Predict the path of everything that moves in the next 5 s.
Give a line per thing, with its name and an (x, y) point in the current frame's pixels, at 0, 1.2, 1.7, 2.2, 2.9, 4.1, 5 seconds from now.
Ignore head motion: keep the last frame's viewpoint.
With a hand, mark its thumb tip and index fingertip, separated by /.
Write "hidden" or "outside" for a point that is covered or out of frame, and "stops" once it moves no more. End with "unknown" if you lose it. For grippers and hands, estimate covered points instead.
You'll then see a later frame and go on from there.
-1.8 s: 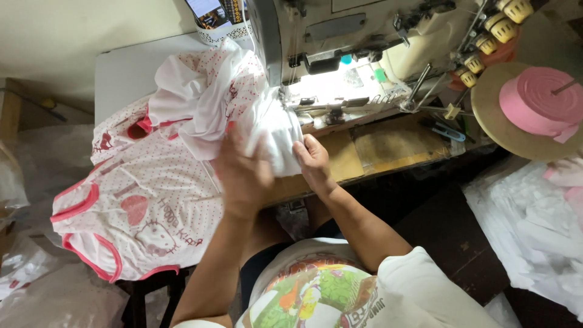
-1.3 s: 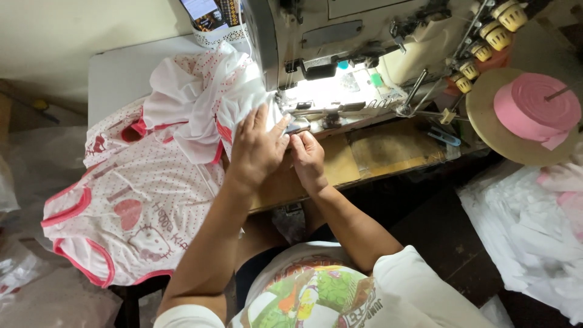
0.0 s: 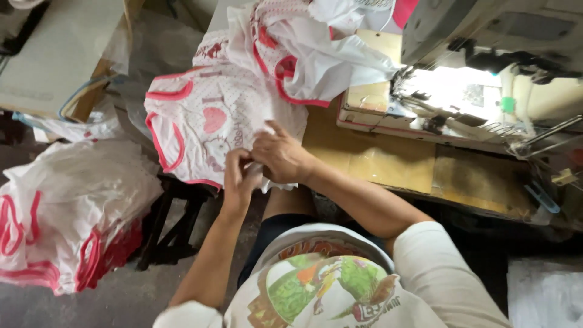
white Hello Kitty top with pink trim: (226, 134) (338, 163) (339, 169) (335, 148) (353, 138) (367, 115) (374, 78)
left hand: (259, 173)/(249, 155) (379, 108)/(392, 105) (384, 111)/(389, 112) (400, 125)/(395, 96) (376, 78)/(381, 57) (344, 135)/(360, 126) (392, 122)/(400, 111)
right hand: (260, 166)/(256, 159) (394, 135)/(405, 128) (382, 140)/(375, 145) (401, 130)/(391, 136) (386, 134)/(381, 141) (393, 128)/(389, 136) (393, 124)/(385, 134)

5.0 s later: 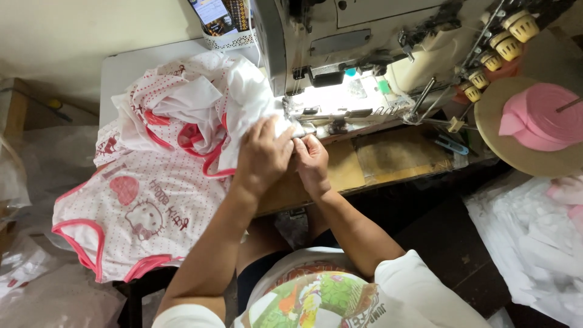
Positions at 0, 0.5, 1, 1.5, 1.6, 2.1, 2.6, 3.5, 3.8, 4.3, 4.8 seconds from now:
white Hello Kitty top with pink trim: (251, 114) (206, 111) (209, 107) (209, 107) (209, 107) (209, 107) (209, 107) (209, 107) (209, 107) hidden hidden
white Hello Kitty top with pink trim: (137, 214) (137, 214) (136, 212) (256, 304) (251, 239) (263, 199) (269, 195) (256, 186) (264, 179) (267, 166) (258, 156)
left hand: (290, 140)/(292, 128) (194, 158)/(195, 135) (207, 208)/(202, 197) (166, 294)/(184, 282) (179, 202)/(179, 195) (272, 133)/(277, 128) (270, 132)/(282, 131) (297, 135)/(285, 112) (289, 148)/(282, 128) (268, 101)/(260, 79) (265, 199)/(272, 191)
right hand: (297, 138)/(295, 150) (280, 162)/(280, 166) (213, 212)/(195, 192) (332, 200)/(329, 185) (300, 161)/(300, 153) (297, 151)/(300, 141) (301, 146)/(297, 144) (300, 135)/(298, 147) (297, 145)/(296, 154) (297, 142)/(297, 154) (300, 140)/(300, 152)

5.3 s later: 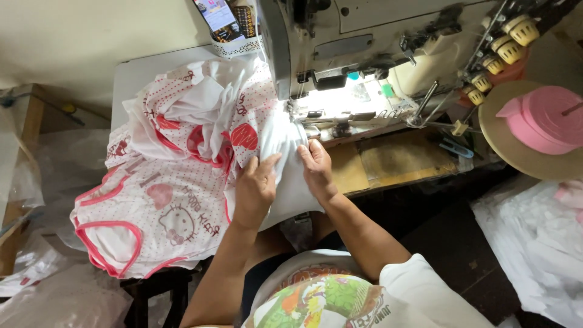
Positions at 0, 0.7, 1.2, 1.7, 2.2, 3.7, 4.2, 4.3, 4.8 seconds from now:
white Hello Kitty top with pink trim: (269, 146) (254, 120) (241, 120) (222, 122) stops
white Hello Kitty top with pink trim: (157, 214) (157, 214) (157, 214) (157, 214) (145, 208) (229, 289) (269, 192) (270, 192) (274, 187)
left hand: (270, 170)/(279, 156) (293, 148)/(291, 138) (276, 148)/(279, 139) (226, 207)/(221, 198) (182, 204)/(179, 198) outside/(157, 317) (286, 153)/(288, 115) (287, 141)/(287, 115) (279, 127)/(291, 125)
right hand: (301, 144)/(301, 154) (301, 142)/(300, 153) (304, 144)/(302, 150) (272, 176)/(270, 176) (210, 147)/(199, 134) (316, 230)/(303, 227) (289, 147)/(287, 122) (293, 150)/(295, 119) (302, 146)/(296, 154)

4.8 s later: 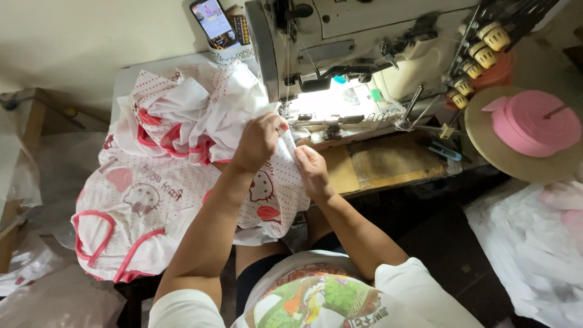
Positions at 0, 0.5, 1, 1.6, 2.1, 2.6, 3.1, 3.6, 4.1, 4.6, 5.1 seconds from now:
white Hello Kitty top with pink trim: (269, 190) (252, 187) (263, 176) (258, 165) (257, 152) (256, 152) (254, 138) (243, 124) (245, 134) (192, 104) (192, 104)
white Hello Kitty top with pink trim: (141, 208) (141, 208) (141, 208) (141, 208) (141, 208) (141, 208) (141, 208) (141, 208) (141, 208) (150, 206) (159, 189)
left hand: (275, 131)/(286, 129) (296, 147)/(287, 123) (235, 184)/(239, 179) (218, 127)/(219, 120) (265, 203)/(269, 197) (255, 191)/(265, 166) (237, 148)/(245, 130) (287, 148)/(289, 135) (223, 148)/(227, 138) (207, 191)/(200, 184) (148, 229)/(143, 214)
right hand: (297, 150)/(291, 157) (295, 149)/(290, 158) (294, 152)/(294, 161) (295, 152)/(295, 160) (296, 146)/(296, 154) (297, 146)/(296, 154) (294, 145)/(294, 152) (292, 143)/(290, 153) (290, 148)/(287, 151) (238, 187)/(233, 180) (204, 176)/(203, 178)

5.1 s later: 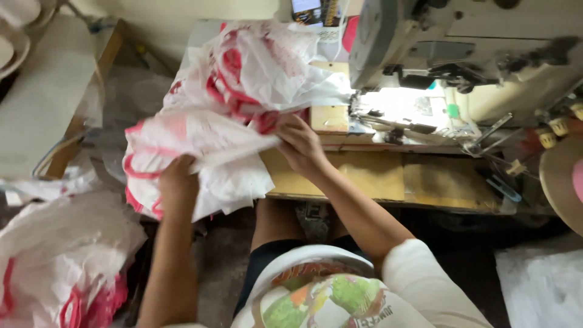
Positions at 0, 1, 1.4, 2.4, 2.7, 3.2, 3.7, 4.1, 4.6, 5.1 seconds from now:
white Hello Kitty top with pink trim: (210, 141) (321, 164) (325, 163) (316, 152) (322, 148) (327, 128) (329, 130) (335, 115) (333, 97) (304, 84)
left hand: (195, 174)/(194, 160) (337, 118)/(346, 112) (345, 112)/(357, 115) (349, 134)/(349, 118) (341, 109)/(340, 93) (313, 176)/(313, 173) (306, 147)/(319, 139) (302, 112)/(316, 104) (356, 142)/(363, 129) (309, 157)/(315, 156)
right hand: (275, 137)/(272, 139) (356, 138)/(362, 132) (353, 139)/(347, 144) (355, 138)/(352, 146) (353, 138)/(349, 147) (356, 135)/(352, 144) (355, 137)/(353, 146) (355, 136)/(352, 145) (354, 134)/(350, 145) (356, 140)/(351, 142)

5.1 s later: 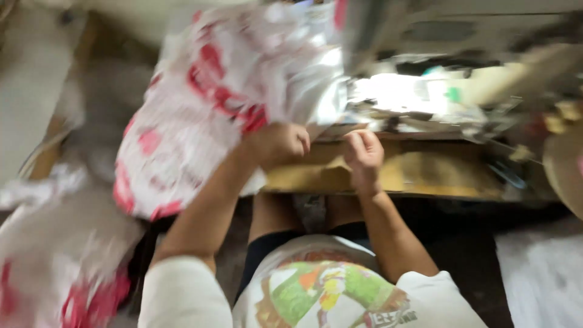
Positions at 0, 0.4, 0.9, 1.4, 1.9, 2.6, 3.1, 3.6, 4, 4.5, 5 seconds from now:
white Hello Kitty top with pink trim: (169, 155) (169, 155) (186, 170) (284, 176) (302, 169) (290, 162) (301, 158) (301, 144) (305, 131) (309, 127) (308, 104)
left hand: (301, 153)/(308, 151) (237, 179)/(232, 174) (163, 200)/(165, 188) (247, 134)/(249, 121) (329, 121)/(345, 121) (352, 132)/(351, 106) (331, 122)/(332, 104) (310, 71)/(320, 55) (296, 181)/(306, 174) (302, 151)/(316, 140) (296, 105)/(306, 98)
right hand: (350, 134)/(345, 137) (304, 156)/(300, 151) (228, 172)/(207, 156) (355, 136)/(354, 128) (353, 138)/(358, 133) (353, 136)/(346, 146) (348, 134)/(344, 145) (349, 135)/(343, 145) (351, 130)/(347, 141) (348, 130)/(345, 142) (346, 130)/(341, 139)

